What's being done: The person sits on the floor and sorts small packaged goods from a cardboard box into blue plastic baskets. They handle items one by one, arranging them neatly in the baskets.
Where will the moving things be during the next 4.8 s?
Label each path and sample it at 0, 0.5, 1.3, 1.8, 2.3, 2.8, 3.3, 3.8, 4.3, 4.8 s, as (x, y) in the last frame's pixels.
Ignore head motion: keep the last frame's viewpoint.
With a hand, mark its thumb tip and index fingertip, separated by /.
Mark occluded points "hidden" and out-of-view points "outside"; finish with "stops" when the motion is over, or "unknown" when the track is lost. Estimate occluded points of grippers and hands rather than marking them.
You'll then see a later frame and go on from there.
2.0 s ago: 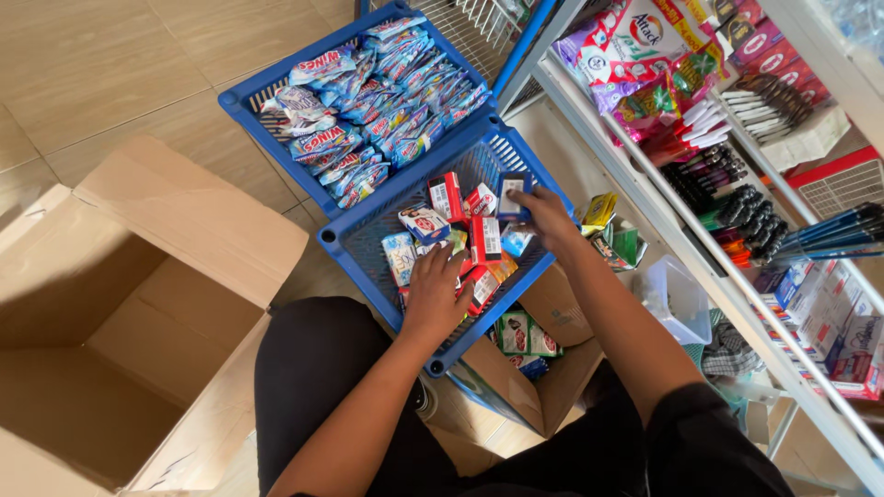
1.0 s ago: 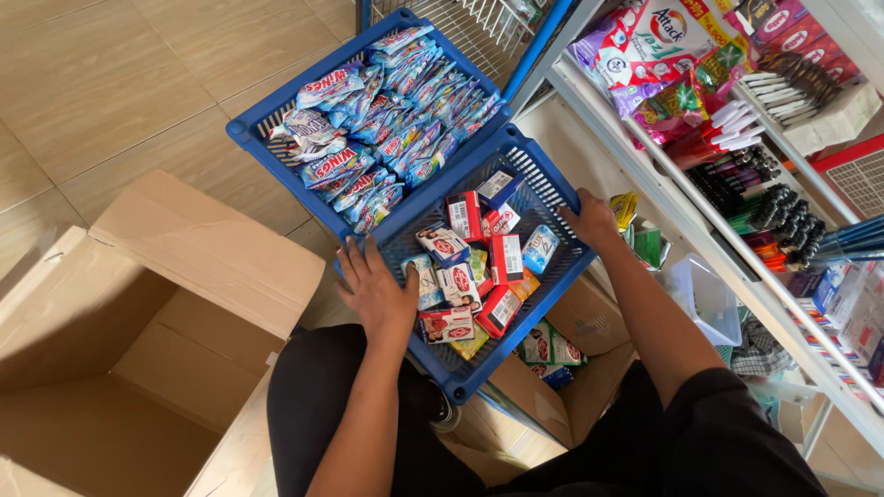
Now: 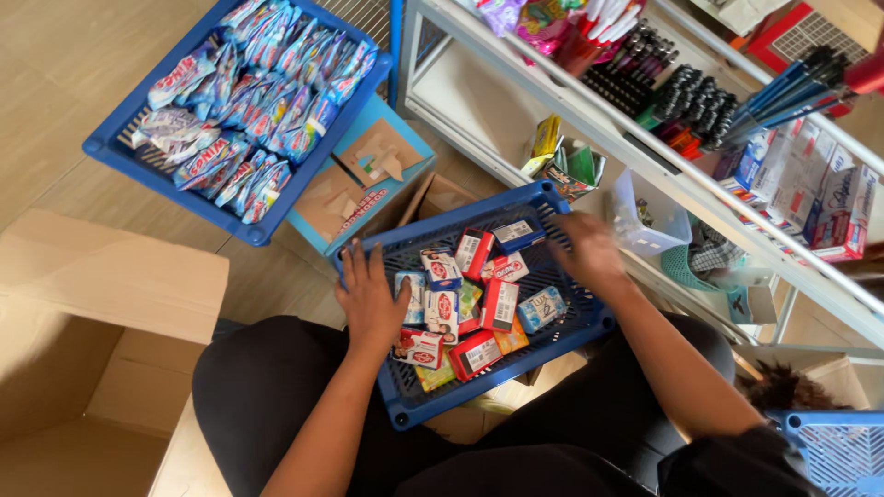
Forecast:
dark blue Lifebuoy soap box: (517, 235) (513, 223) (513, 210) (513, 209) (513, 209) (513, 209) (505, 207) (501, 212) (510, 207) (508, 214)
red Lifebuoy soap box: (474, 253) (474, 253) (492, 235) (508, 227) (512, 225) (508, 222) (505, 223) (504, 227) (509, 230) (481, 224)
red Lifebuoy soap box: (506, 268) (506, 268) (506, 268) (506, 268) (487, 284) (511, 234) (509, 237) (507, 240) (509, 242) (480, 238)
left hand: (405, 279)/(374, 244) (464, 272)/(452, 246) (478, 253)/(480, 241) (499, 235)/(492, 220) (497, 231)/(484, 223) (505, 242)/(489, 220) (538, 332)/(528, 298) (541, 310)/(529, 287) (489, 255)/(487, 230) (458, 248)/(454, 227)
right hand: (555, 243)/(557, 218) (528, 227)/(521, 214) (523, 215)/(527, 202) (517, 283)/(513, 263) (512, 299)/(500, 270) (529, 238)/(533, 218) (527, 239)/(531, 219) (526, 238)/(517, 214) (514, 251)/(508, 218) (524, 226)/(519, 206)

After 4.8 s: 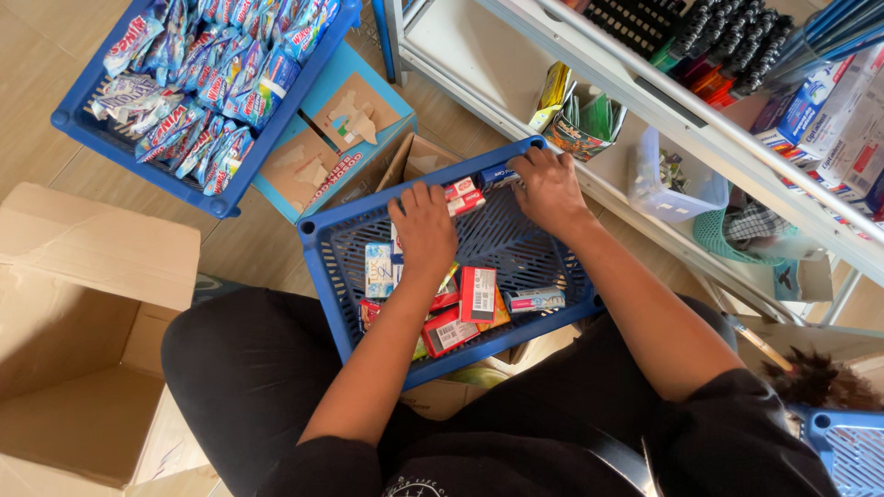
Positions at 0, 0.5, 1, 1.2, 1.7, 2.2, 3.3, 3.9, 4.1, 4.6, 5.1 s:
dark blue Lifebuoy soap box: (398, 242) (392, 238) (430, 243) (483, 242) (507, 203) (507, 190) (500, 179) (495, 183) stops
left hand: (444, 215)/(438, 192) (455, 223)/(438, 198) (443, 265)/(422, 235) (469, 262)/(471, 228) (486, 222)/(489, 200) (475, 235)/(465, 206) (465, 227)/(447, 216) (500, 277)/(481, 236) (479, 250)/(457, 212) (477, 265)/(467, 230) (501, 283)/(480, 221)
right hand: (519, 189)/(513, 167) (493, 207)/(494, 166) (497, 203)/(499, 166) (502, 203)/(497, 168) (513, 217)/(501, 189) (527, 198)/(524, 170) (524, 185)/(520, 173) (515, 190)/(521, 164) (512, 194)/(519, 169) stops

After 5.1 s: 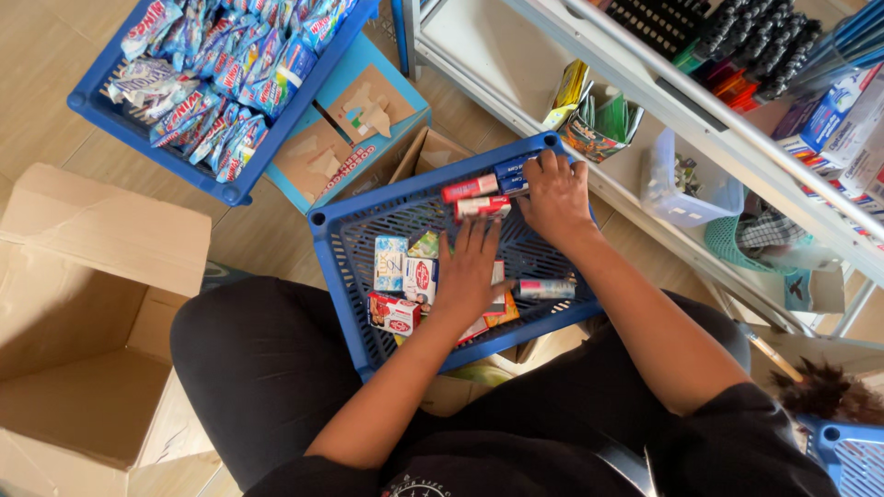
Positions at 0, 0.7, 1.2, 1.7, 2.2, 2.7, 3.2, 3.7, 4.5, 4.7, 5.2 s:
red Lifebuoy soap box: (496, 283) (478, 287) (508, 218) (480, 215) (473, 219) (478, 211) stops
red Lifebuoy soap box: (472, 329) (472, 329) (472, 329) (472, 329) (472, 329) (472, 329) (454, 324) (496, 230) (479, 232) (478, 234) (485, 227)
left hand: (510, 282)/(493, 219) (467, 218)/(473, 200) (465, 216)/(459, 198) (453, 222)/(447, 203) (447, 229)/(439, 209) (460, 230)/(468, 223) (462, 237)/(466, 225) (461, 234)/(467, 225) (467, 237)/(462, 236) (498, 269)/(490, 266) (505, 270)/(498, 233)
right hand: (523, 200)/(530, 173) (495, 319)/(472, 257) (510, 229)/(510, 193) (498, 254)/(484, 220) (485, 231)/(492, 203) (478, 294)/(473, 279) (472, 335)/(445, 304) (497, 255)/(502, 216) (500, 249)/(495, 226) (498, 241)/(489, 223) (539, 216)/(520, 175)

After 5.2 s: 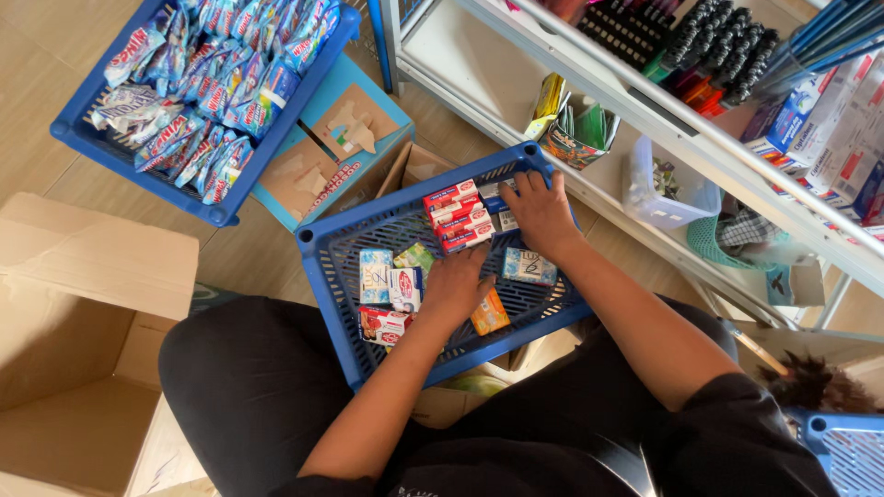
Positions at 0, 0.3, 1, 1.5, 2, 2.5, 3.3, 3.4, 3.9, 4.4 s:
dark blue Lifebuoy soap box: (495, 189) (497, 191) (499, 178) (492, 182) (511, 203) (503, 188) (514, 179) stops
dark blue Lifebuoy soap box: (500, 207) (502, 205) (499, 191) (501, 195) (517, 215) (511, 213) (522, 203) stops
light blue Lux soap bar: (529, 266) (529, 266) (529, 266) (529, 266) (529, 266) (529, 266) (528, 273) (528, 271) (513, 245) (403, 227)
left hand: (493, 280)/(485, 245) (493, 281)/(484, 245) (499, 278)/(486, 244) (509, 280)/(489, 240) (511, 282)/(491, 238) (513, 283)/(492, 238) (508, 285)/(492, 252) (507, 287)/(491, 254) (504, 302)/(494, 268) (507, 308)/(494, 263)
right hand: (524, 227)/(504, 187) (521, 215)/(508, 181) (516, 201)/(523, 186) (517, 207)/(513, 176) (527, 219)/(514, 188) (523, 219)/(523, 189) (547, 287)/(537, 259) (550, 288)/(541, 259) (523, 252)/(505, 222) (425, 233)/(411, 212)

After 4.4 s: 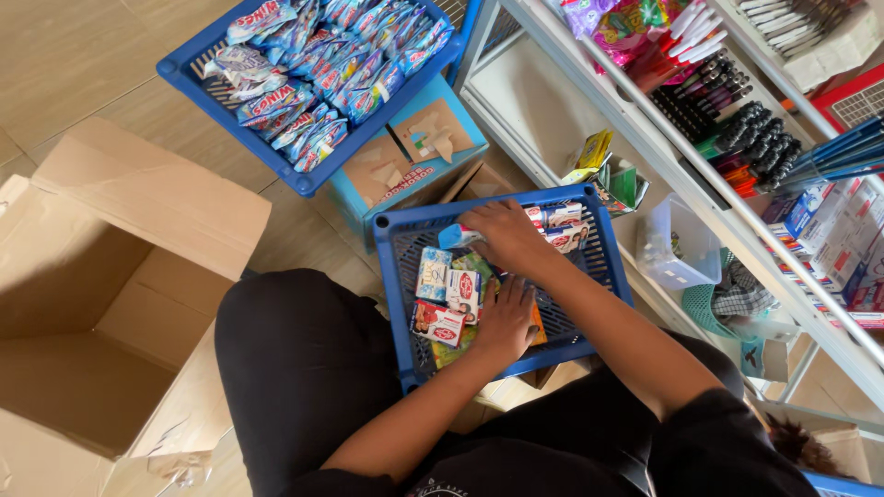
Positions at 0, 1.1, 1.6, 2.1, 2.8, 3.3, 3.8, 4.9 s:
dark blue Lifebuoy soap box: (463, 293) (463, 293) (463, 293) (463, 293) (429, 292) (578, 245) (567, 251) (576, 256)
light blue Lux soap bar: (434, 273) (447, 255) (461, 244) (469, 240) stops
green Giv soap bar: (472, 266) (472, 266) (472, 266) (472, 266) (472, 266) (472, 266) (472, 266) (455, 281)
right hand: (478, 245)/(469, 224) (460, 263)/(452, 245) (481, 250)/(482, 237) (476, 265)/(480, 253) (441, 304)/(446, 280) (589, 253)/(579, 231) (582, 260)/(578, 237) (462, 297)/(461, 263)

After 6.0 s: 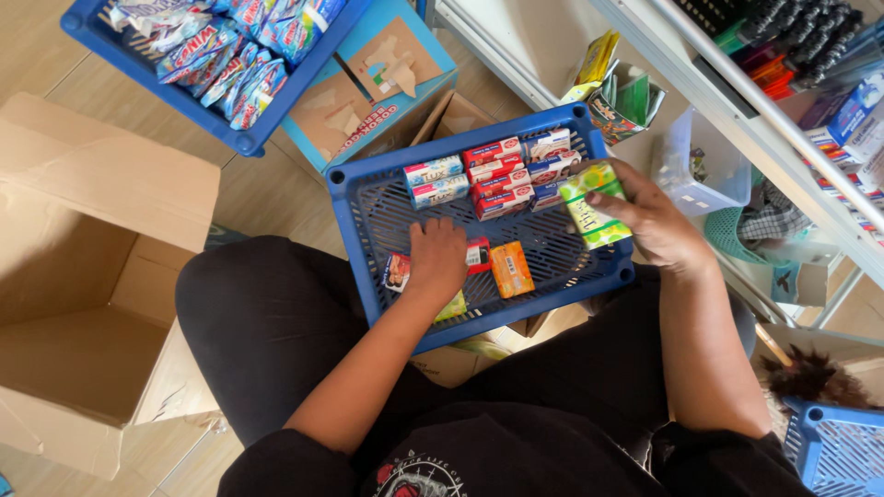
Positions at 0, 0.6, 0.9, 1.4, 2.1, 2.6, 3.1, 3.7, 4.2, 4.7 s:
red Lifebuoy soap box: (478, 255) (512, 214) (510, 213) (505, 206) (517, 216) (512, 220) (511, 208) stops
green Giv soap bar: (597, 206) (553, 268) (542, 247) (542, 247) (542, 247) (542, 247) (542, 247) (542, 235) (513, 237) (445, 222)
left hand: (459, 260)/(460, 237) (503, 231)/(497, 218) (500, 226)/(493, 214) (498, 219)/(486, 206) (506, 243)/(507, 227) (504, 242)/(506, 219) (495, 232)/(504, 215) (496, 244)/(507, 219) (512, 254)/(503, 220) (434, 237)/(430, 218)
right hand: (589, 199)/(579, 166) (552, 251)/(552, 247) (555, 237)/(553, 238) (548, 230)/(549, 209) (549, 191)/(563, 178) (521, 227)/(522, 212) (533, 233)/(543, 210) (542, 264)/(542, 214) (520, 230)/(526, 217) (511, 262)/(524, 250)

